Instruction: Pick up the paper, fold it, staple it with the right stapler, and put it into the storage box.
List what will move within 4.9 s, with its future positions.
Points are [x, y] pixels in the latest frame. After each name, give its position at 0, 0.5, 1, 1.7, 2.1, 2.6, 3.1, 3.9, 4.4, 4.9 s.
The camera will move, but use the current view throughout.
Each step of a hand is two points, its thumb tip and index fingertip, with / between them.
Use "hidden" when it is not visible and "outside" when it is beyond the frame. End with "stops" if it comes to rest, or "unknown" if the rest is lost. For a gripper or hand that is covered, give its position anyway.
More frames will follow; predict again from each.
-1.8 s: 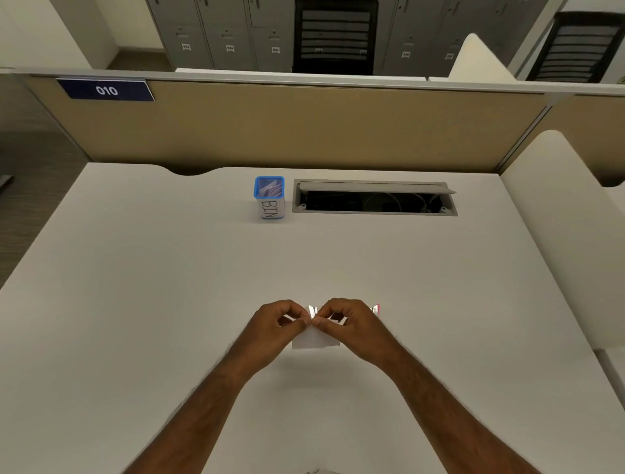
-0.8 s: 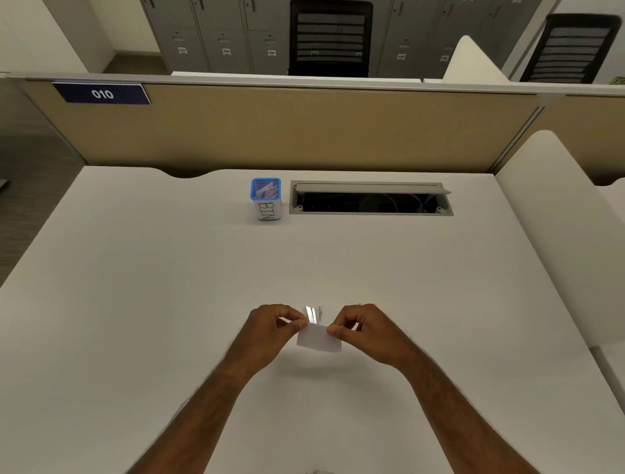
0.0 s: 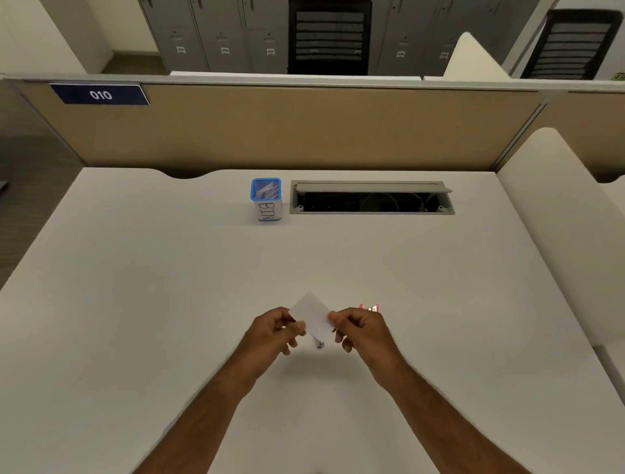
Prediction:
small white paper: [312, 316] [304, 310] [303, 314] [301, 317] [300, 317] [304, 321] [308, 323] [316, 326] [316, 329] [307, 321]
metal stapler with pink tips: [371, 310] [371, 310] [370, 315] [358, 312] [352, 321] [334, 334] [327, 331] [321, 330] [320, 331] [339, 324]
left hand: [298, 323]/[302, 323] [289, 315]/[290, 318] [287, 313]/[291, 314] [287, 317]/[290, 317] [285, 317]/[289, 318] [286, 313]/[293, 311] [294, 314]/[301, 311] [302, 316]/[309, 312] [302, 318]/[308, 314] [292, 315]/[297, 313]
right hand: [332, 314]/[330, 326] [374, 306]/[379, 318] [365, 326]/[382, 324] [349, 326]/[352, 311] [352, 301]/[333, 304] [325, 329]/[324, 330] [320, 323]/[323, 334] [316, 324]/[312, 326] [314, 324]/[310, 326] [331, 315]/[334, 327]

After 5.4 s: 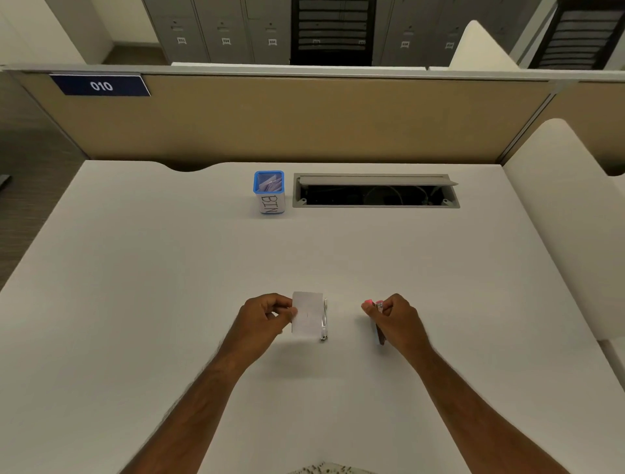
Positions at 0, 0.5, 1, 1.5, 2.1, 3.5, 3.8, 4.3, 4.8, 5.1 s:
small white paper: [308, 313] [308, 314] [310, 314] [309, 296] [324, 260] [345, 253] [348, 254] [332, 258] [322, 257] [318, 251]
left hand: [292, 308]/[294, 307] [294, 309]/[296, 307] [295, 307]/[298, 306] [295, 300]/[292, 301] [307, 276]/[310, 269] [348, 300]/[333, 287] [361, 306]/[351, 273] [299, 254]/[298, 278] [289, 259]/[293, 266] [274, 271]/[268, 259]
right hand: [366, 302]/[385, 315] [363, 301]/[385, 307] [360, 301]/[388, 304] [335, 295]/[339, 310] [351, 261]/[348, 264] [378, 262]/[340, 275] [387, 252]/[359, 269] [369, 250]/[356, 272] [347, 258]/[346, 255] [339, 250]/[338, 249]

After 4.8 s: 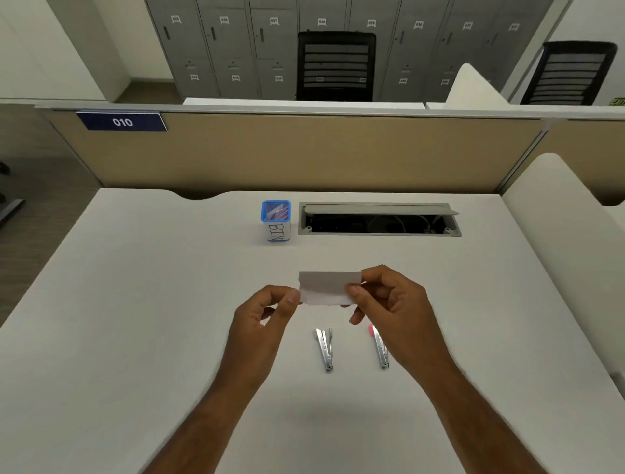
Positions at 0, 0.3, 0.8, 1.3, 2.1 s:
small white paper: [329, 288] [324, 281] [311, 243] [281, 192] [275, 211]
left hand: [297, 290]/[301, 297] [280, 299]/[274, 287] [284, 309]/[267, 287] [285, 309]/[269, 283] [284, 306]/[268, 280]
right hand: [353, 289]/[352, 286] [344, 280]/[343, 279] [327, 242]/[326, 238] [291, 181]/[287, 185] [280, 207]/[276, 201]

